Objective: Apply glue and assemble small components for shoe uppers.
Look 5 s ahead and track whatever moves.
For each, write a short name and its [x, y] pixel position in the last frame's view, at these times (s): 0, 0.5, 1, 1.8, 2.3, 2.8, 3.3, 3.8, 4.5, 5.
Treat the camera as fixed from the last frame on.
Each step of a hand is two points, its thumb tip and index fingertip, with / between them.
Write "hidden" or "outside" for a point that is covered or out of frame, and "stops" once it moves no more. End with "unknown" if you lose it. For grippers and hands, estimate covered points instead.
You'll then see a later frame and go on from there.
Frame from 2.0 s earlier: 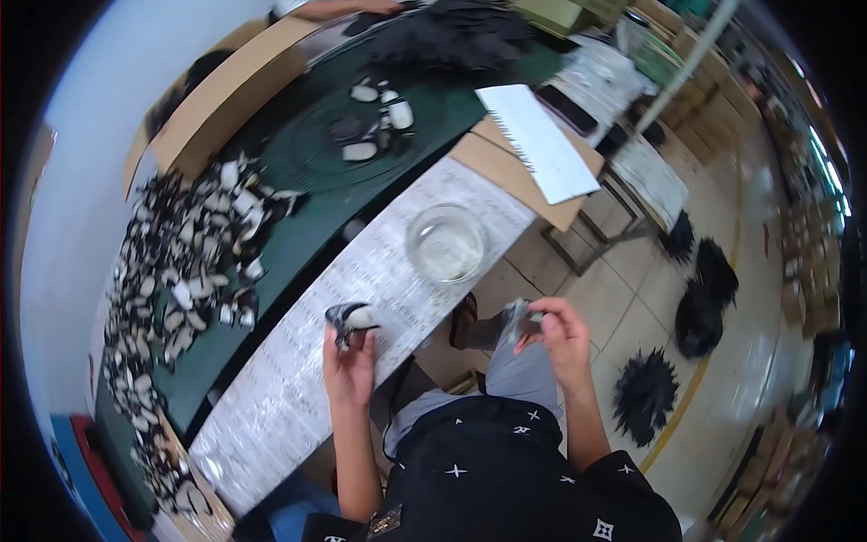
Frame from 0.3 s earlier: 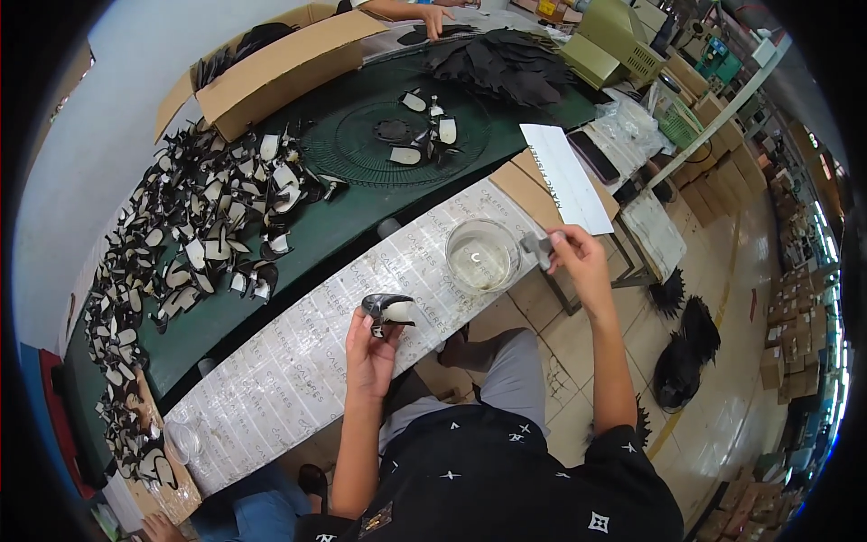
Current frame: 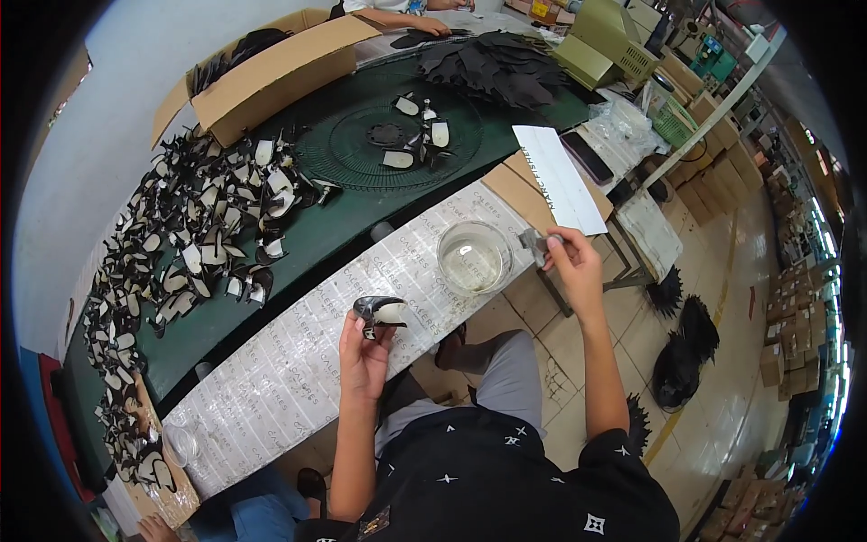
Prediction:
small grey glue applicator: [535, 243] [529, 258] [530, 266] [562, 290] [553, 389] [550, 381] [559, 379] [545, 372] [572, 373] [542, 374]
black and white shoe heel: [379, 313] [385, 314] [494, 412] [471, 397] [522, 363] [529, 366] [529, 363] [522, 362] stops
left hand: [354, 323]/[363, 303] [368, 323]/[371, 304] [474, 402]/[483, 398] [455, 392]/[470, 384] [506, 364]/[515, 355] [518, 367]/[524, 361] [517, 361]/[522, 359] [514, 366]/[516, 361] [507, 360]/[513, 358] [510, 357]/[516, 354]
right hand: [549, 245]/[546, 236] [541, 273]/[542, 258] [541, 276]/[542, 262] [575, 305]/[582, 289] [556, 398]/[567, 383] [545, 399]/[560, 384] [576, 382]/[571, 368] [549, 387]/[560, 372] [577, 383]/[587, 370] [548, 386]/[557, 369]

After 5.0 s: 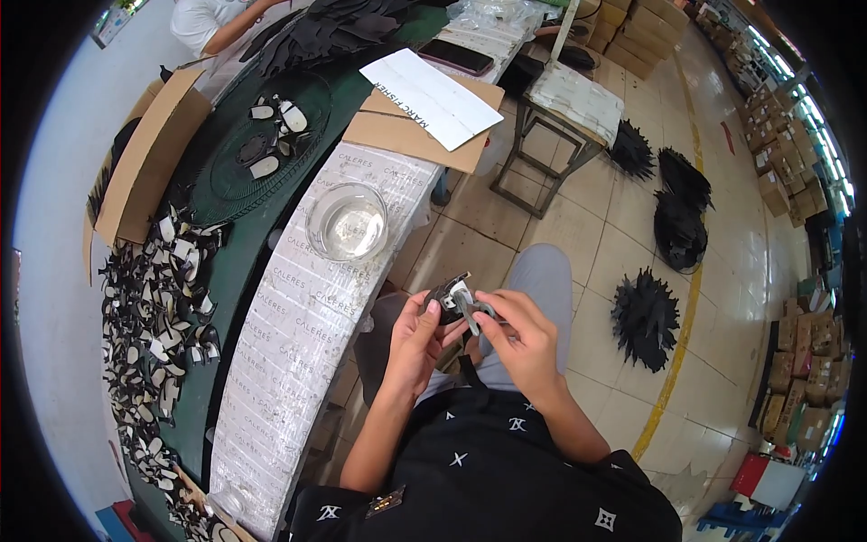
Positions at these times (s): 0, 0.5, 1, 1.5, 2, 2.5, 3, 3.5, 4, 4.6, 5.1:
small grey glue applicator: [470, 308] [507, 289] [525, 289] [527, 297] [554, 274] [509, 301] [494, 304] [496, 298] [497, 301] [476, 327] [451, 323]
black and white shoe heel: [450, 298] [456, 300] [470, 312] [486, 296] [482, 320] [401, 389] [327, 193] hidden hidden hidden hidden
black and white shoe heel: hidden hidden hidden hidden hidden hidden hidden hidden [176, 308] [431, 330] [435, 322]
left hand: [430, 302]/[443, 294] [434, 302]/[450, 296] [441, 308]/[464, 300] [465, 300]/[470, 294] [451, 328]/[470, 308] [398, 395]/[415, 360] [292, 214]/[326, 188] [189, 296]/[178, 300] [163, 319]/[169, 302] [415, 338]/[418, 316] [427, 331]/[430, 318]
right hand: [484, 318]/[485, 296] [515, 302]/[520, 283] [543, 292]/[542, 277] [537, 312]/[540, 291] [568, 283]/[569, 263] [526, 290]/[519, 282] [508, 295]/[501, 291] [511, 289]/[504, 287] [512, 293]/[506, 289] [498, 329]/[494, 311] [469, 344]/[467, 324]

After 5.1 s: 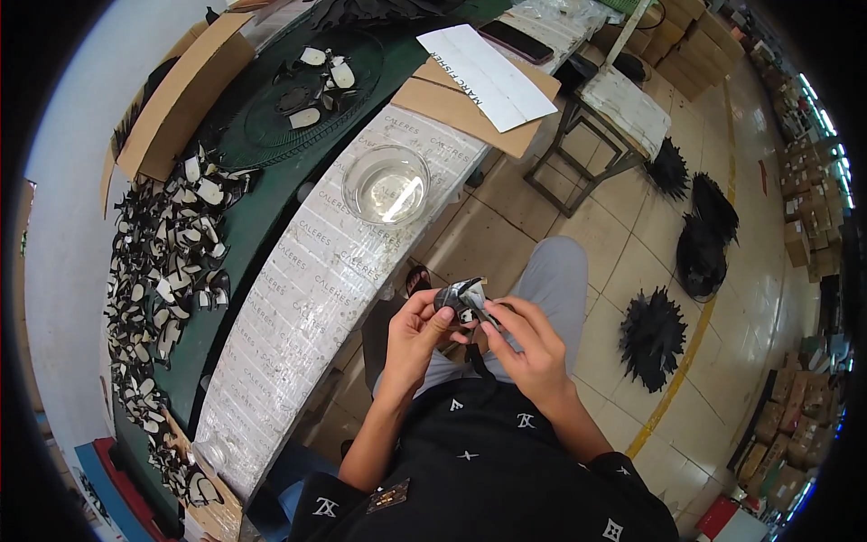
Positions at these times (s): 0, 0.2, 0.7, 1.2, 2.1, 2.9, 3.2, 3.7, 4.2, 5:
small grey glue applicator: [477, 304] [476, 311] [494, 305] [480, 304] [505, 298] [500, 299] [530, 294] [522, 291] stops
black and white shoe heel: [459, 299] [455, 299] [459, 303] [459, 306] [464, 304] [463, 302] [466, 308] [505, 392] [462, 420] [488, 392]
left hand: [450, 308]/[454, 295] [443, 307]/[448, 295] [443, 310]/[450, 300] [451, 315]/[453, 304] [443, 310]/[450, 304] [441, 304]/[448, 307] [437, 308]/[447, 308] [469, 391]/[477, 370] [432, 400]/[489, 389] [442, 400]/[473, 362]
right hand: [491, 328]/[493, 307] [491, 324]/[492, 302] [511, 310]/[510, 289] [495, 321]/[496, 299] [515, 312]/[521, 290] [509, 318]/[515, 295] [541, 307]/[547, 287] [536, 291]/[535, 280] stops

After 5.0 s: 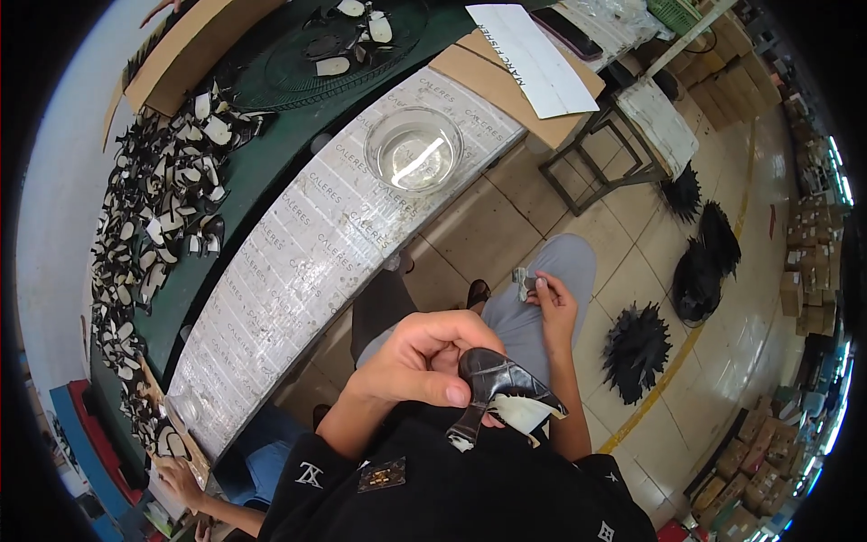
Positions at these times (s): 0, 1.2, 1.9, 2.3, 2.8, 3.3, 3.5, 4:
small grey glue applicator: [524, 282] [530, 280] [525, 278] [542, 270] [524, 321] [514, 321] [522, 314] [521, 301]
black and white shoe heel: hidden hidden [177, 159] [333, 224] [486, 297] stops
left hand: [456, 396]/[492, 357] [222, 20]/[221, 3] [184, 170]/[181, 165] [332, 246]/[310, 204] [473, 311]/[478, 294] stops
right hand: [539, 283]/[537, 273] [545, 280]/[542, 272] [540, 277]/[537, 271] [563, 281]/[559, 265] [535, 341]/[550, 319] [542, 330]/[535, 307] [552, 323]/[548, 300] [527, 323]/[542, 301]

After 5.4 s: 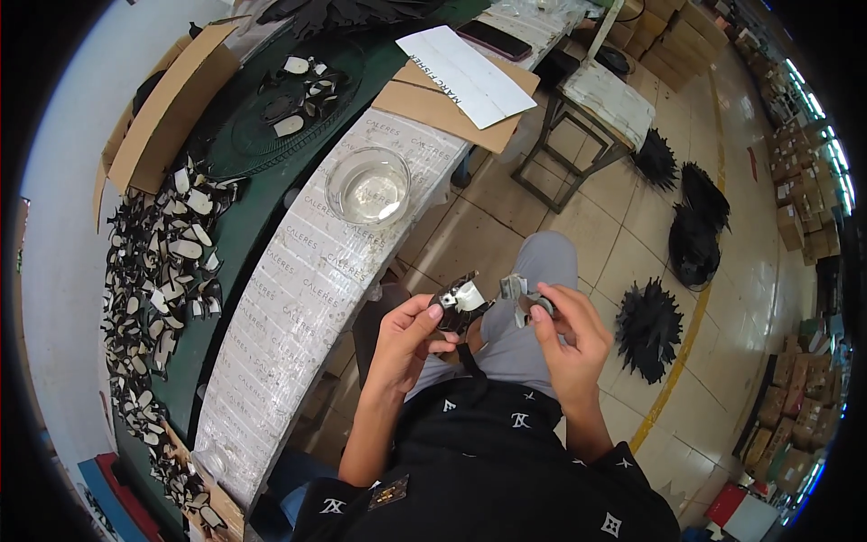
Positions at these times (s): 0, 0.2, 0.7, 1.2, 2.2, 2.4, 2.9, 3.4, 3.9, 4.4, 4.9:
small grey glue applicator: [520, 297] [513, 305] [546, 279] [505, 278] [502, 278] [511, 281] [509, 277] [509, 276] [501, 277] [521, 299] [473, 307]
black and white shoe heel: [461, 302] [460, 305] [463, 311] [433, 364] [494, 339] [393, 193] [256, 74] stops
black and white shoe heel: hidden hidden hidden hidden hidden hidden hidden [180, 247] [465, 340] [458, 306] [454, 302]
left hand: [436, 307]/[449, 305] [434, 308]/[449, 307] [438, 320]/[451, 312] [432, 390]/[455, 361] [457, 349]/[469, 333] [364, 215]/[361, 198] [214, 228]/[195, 215] [185, 236]/[185, 237] [449, 330]/[460, 334] [447, 315]/[455, 301] [448, 312]/[454, 297]
right hand: [536, 308]/[547, 285] [531, 318]/[539, 293] [562, 289]/[567, 269] [523, 274]/[517, 267] [520, 275]/[515, 269] [527, 275]/[521, 270] [524, 271]/[518, 267] [526, 271]/[520, 267] [518, 273]/[512, 267] [539, 302]/[537, 283] [489, 328]/[493, 306]

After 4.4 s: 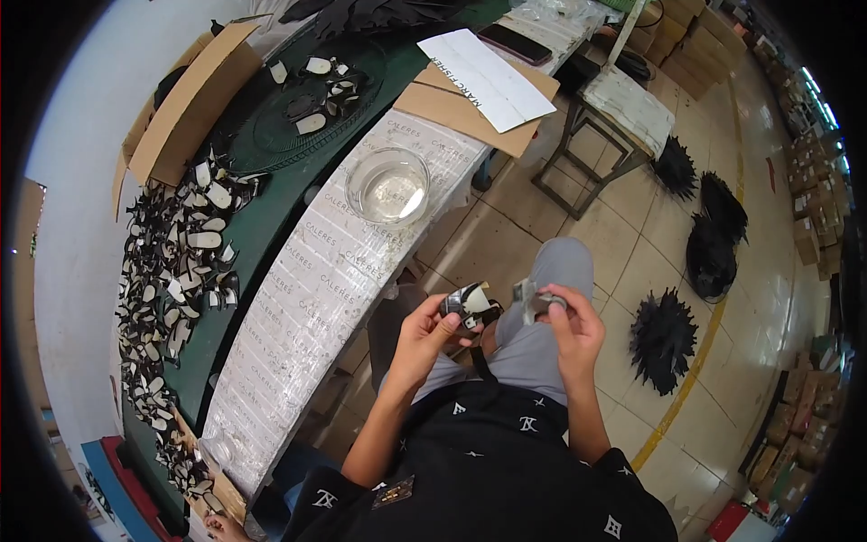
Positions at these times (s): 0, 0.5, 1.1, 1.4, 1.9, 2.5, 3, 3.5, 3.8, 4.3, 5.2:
small grey glue applicator: [532, 301] [484, 307] [492, 309] [477, 307] [494, 297] [485, 312] [532, 288] [522, 295] [517, 296] stops
black and white shoe heel: [470, 306] [465, 302] [463, 303] [460, 305] [464, 303] [461, 304] [467, 307] [445, 375] [435, 352] [528, 341] hidden
left hand: [458, 315]/[467, 301] [459, 311]/[466, 296] [452, 313]/[461, 298] [457, 317]/[462, 299] [454, 315]/[459, 299] [449, 304]/[463, 297] [444, 305]/[462, 298] [402, 358]/[461, 363] [421, 346]/[454, 349] [497, 343]/[516, 335] [231, 214]/[204, 211]
right hand: [550, 305]/[549, 286] [499, 329]/[504, 307] [513, 313]/[511, 291] [494, 322]/[496, 300] [504, 314]/[510, 292] [499, 325]/[501, 301] [545, 299]/[551, 279] [533, 295]/[533, 287] [524, 298]/[525, 288] [521, 299]/[524, 288] [531, 294]/[532, 286]

